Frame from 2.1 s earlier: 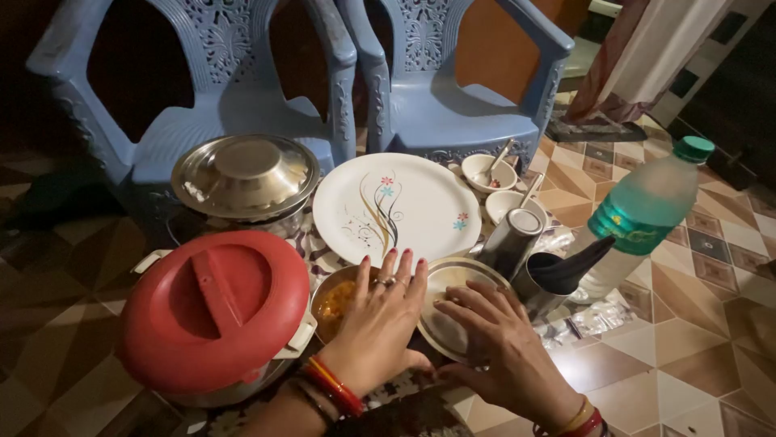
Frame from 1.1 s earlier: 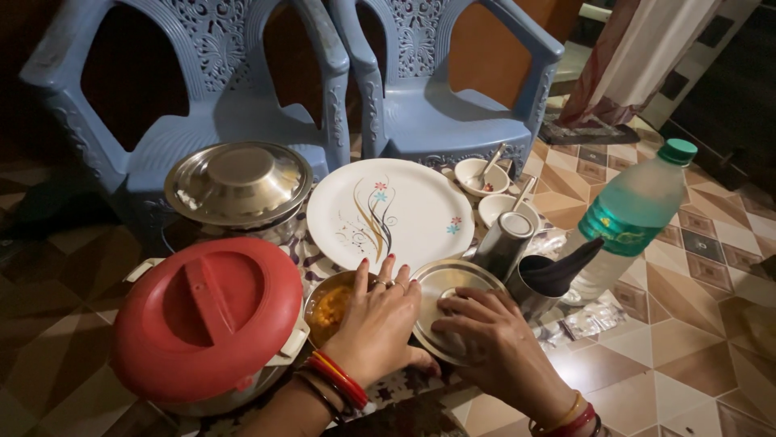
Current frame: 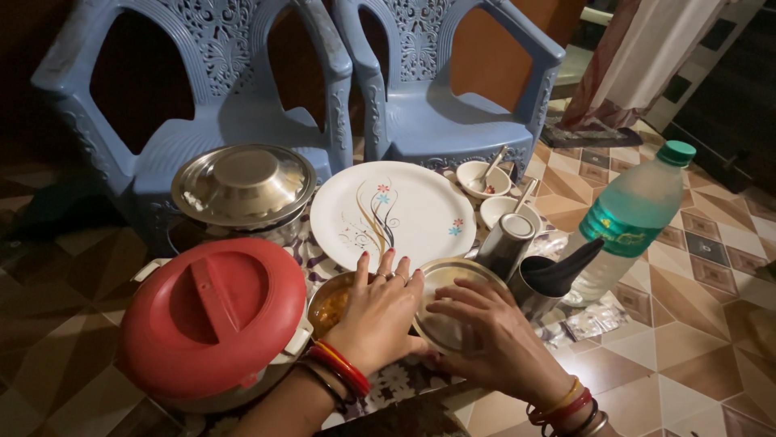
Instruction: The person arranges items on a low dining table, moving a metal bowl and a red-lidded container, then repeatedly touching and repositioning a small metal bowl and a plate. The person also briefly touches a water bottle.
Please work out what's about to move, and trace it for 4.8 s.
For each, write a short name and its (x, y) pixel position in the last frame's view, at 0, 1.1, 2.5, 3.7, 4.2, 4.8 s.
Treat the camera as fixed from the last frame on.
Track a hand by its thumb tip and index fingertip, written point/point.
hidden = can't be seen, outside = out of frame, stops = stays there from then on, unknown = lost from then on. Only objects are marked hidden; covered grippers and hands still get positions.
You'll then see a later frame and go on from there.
left hand: (427, 353)/(415, 267) (407, 369)/(388, 296) (404, 345)/(358, 270) (431, 333)/(378, 249) (437, 311)/(381, 230) (428, 305)/(375, 223)
right hand: (434, 361)/(429, 308) (409, 276)/(400, 262) (357, 260)/(350, 246) (375, 250)/(362, 248) (397, 245)/(398, 243) (429, 232)/(417, 233)

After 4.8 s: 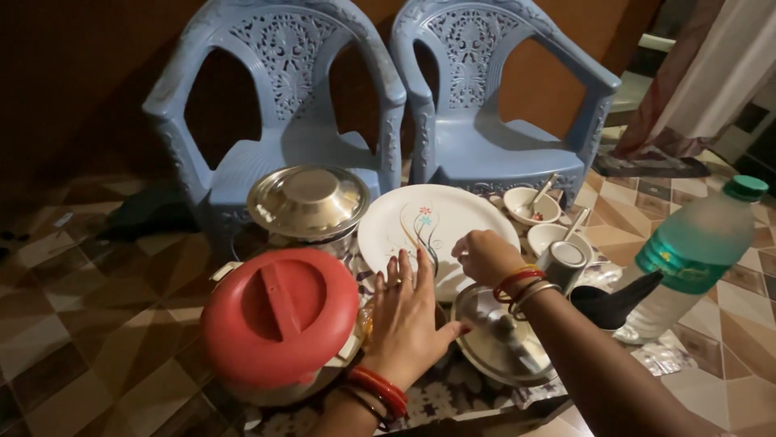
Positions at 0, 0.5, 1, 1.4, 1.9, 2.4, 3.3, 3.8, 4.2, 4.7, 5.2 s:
left hand: (462, 328)/(414, 244) (480, 338)/(423, 252) (465, 341)/(433, 256) (493, 321)/(444, 272) (492, 313)/(434, 275) (489, 313)/(430, 276) (488, 309)/(428, 269) (452, 234)/(405, 183) (290, 170)/(266, 150) (274, 195)/(269, 185) (282, 207)/(276, 201)
right hand: (467, 257)/(455, 256) (465, 282)/(453, 277) (466, 281)/(456, 282) (463, 279)/(468, 278) (475, 284)/(466, 276) (471, 282)/(465, 275) (477, 291)/(474, 276) (440, 207)/(432, 207) (389, 181)/(383, 187) (381, 179)/(375, 185) (387, 183)/(378, 178)

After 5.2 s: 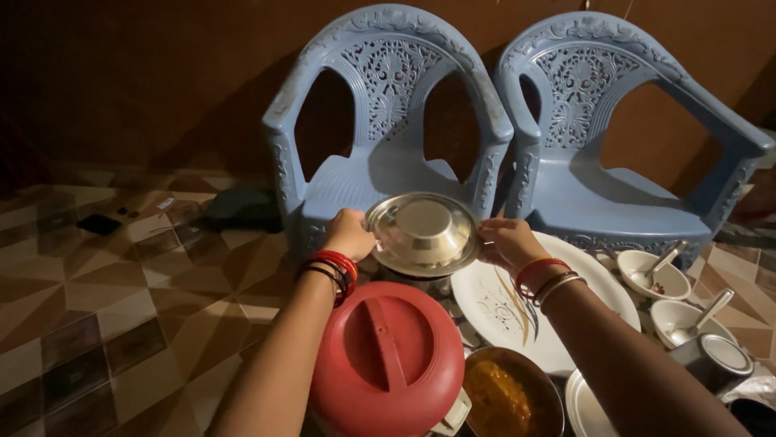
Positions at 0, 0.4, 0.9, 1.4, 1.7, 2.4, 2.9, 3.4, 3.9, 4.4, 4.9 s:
upturned wide steel bowl: (423, 232) (423, 232) (423, 233) (422, 233) (420, 235) (421, 234) (421, 249) stops
left hand: (377, 241)/(372, 233) (374, 239)/(372, 234) (373, 239)/(370, 233) (370, 241)/(362, 233) (371, 243)/(363, 235) (377, 236)/(365, 230) (418, 244)/(396, 224) (460, 259)/(435, 214) (499, 288)/(482, 236) (539, 328)/(522, 276) (555, 344)/(539, 307)
right hand: (490, 230)/(478, 223) (483, 225)/(472, 227) (479, 227)/(469, 232) (474, 232)/(470, 221) (471, 237)/(465, 225) (477, 237)/(469, 231) (491, 240)/(489, 221) (535, 259)/(534, 242) (585, 291)/(584, 268) (611, 326)/(598, 300) (610, 344)/(591, 325)

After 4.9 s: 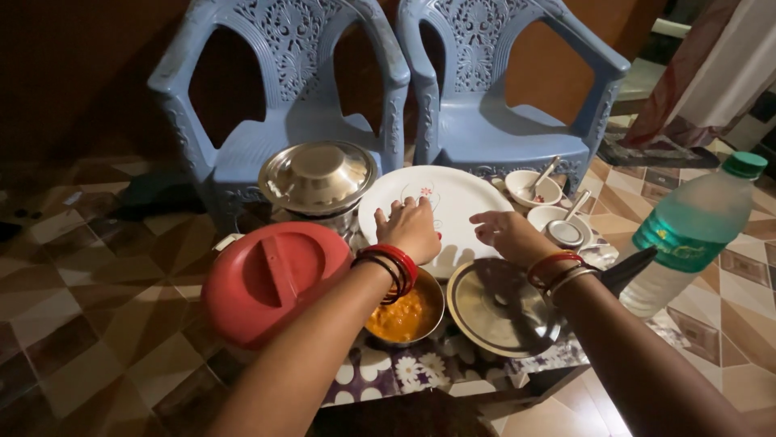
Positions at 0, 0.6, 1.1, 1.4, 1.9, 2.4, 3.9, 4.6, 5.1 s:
left hand: (432, 236)/(422, 210) (439, 240)/(428, 214) (462, 256)/(442, 233) (469, 268)/(447, 251) (462, 263)/(442, 244) (460, 267)/(443, 254) (457, 287)/(458, 273) (472, 286)/(454, 242) (461, 286)/(450, 242)
right hand: (485, 234)/(472, 223) (484, 236)/(475, 225) (477, 245)/(467, 239) (475, 254)/(464, 243) (476, 252)/(464, 245) (472, 255)/(463, 250) (490, 263)/(472, 258) (490, 263)/(473, 248) (488, 264)/(472, 250)

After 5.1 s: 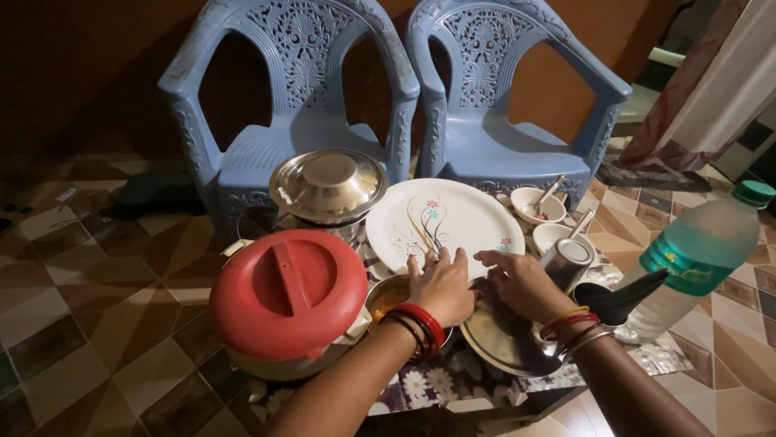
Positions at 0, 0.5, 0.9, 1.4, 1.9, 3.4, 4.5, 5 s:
red casserole lid: (289, 291) (289, 291) (289, 291) (289, 291) (289, 291) (279, 284) (252, 270) (276, 230)
left hand: (468, 292)/(457, 248) (489, 309)/(465, 266) (500, 335)/(460, 267) (490, 333)/(454, 276) (492, 334)/(453, 268) (209, 242)/(212, 230) (191, 222)/(232, 216) (260, 243)/(264, 222)
right hand: (493, 272)/(478, 257) (491, 281)/(479, 261) (489, 281)/(478, 265) (489, 283)/(477, 269) (488, 281)/(476, 265) (277, 265)/(314, 251) (262, 248)/(254, 238) (283, 203)/(275, 194)

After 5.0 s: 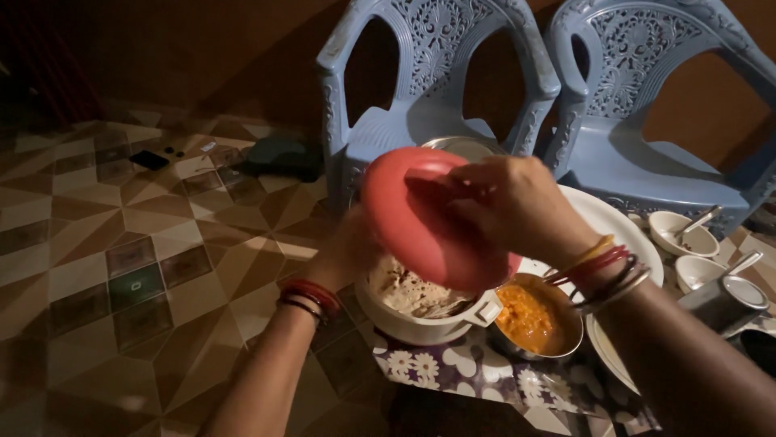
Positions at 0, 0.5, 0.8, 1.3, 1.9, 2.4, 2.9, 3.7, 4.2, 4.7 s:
red casserole lid: (436, 220) (439, 234) (444, 244) (428, 281) (419, 280) (419, 281) (411, 282) (405, 285) (406, 290) (417, 289)
left hand: (401, 230)/(405, 210) (422, 283)/(431, 254) (423, 264)/(428, 221) (368, 230)/(369, 202) (376, 221)/(385, 214) (372, 221)/(384, 214) (372, 219)/(386, 215) (377, 223)/(387, 224) (397, 226)/(375, 202) (427, 241)/(404, 227)
right hand: (451, 194)/(443, 185) (457, 217)/(450, 196) (457, 225)/(452, 207) (446, 263)/(429, 249) (434, 263)/(423, 246) (509, 276)/(507, 274) (495, 297)/(491, 293) (490, 300)/(486, 297) (489, 296)/(485, 285) (493, 279)/(488, 265)

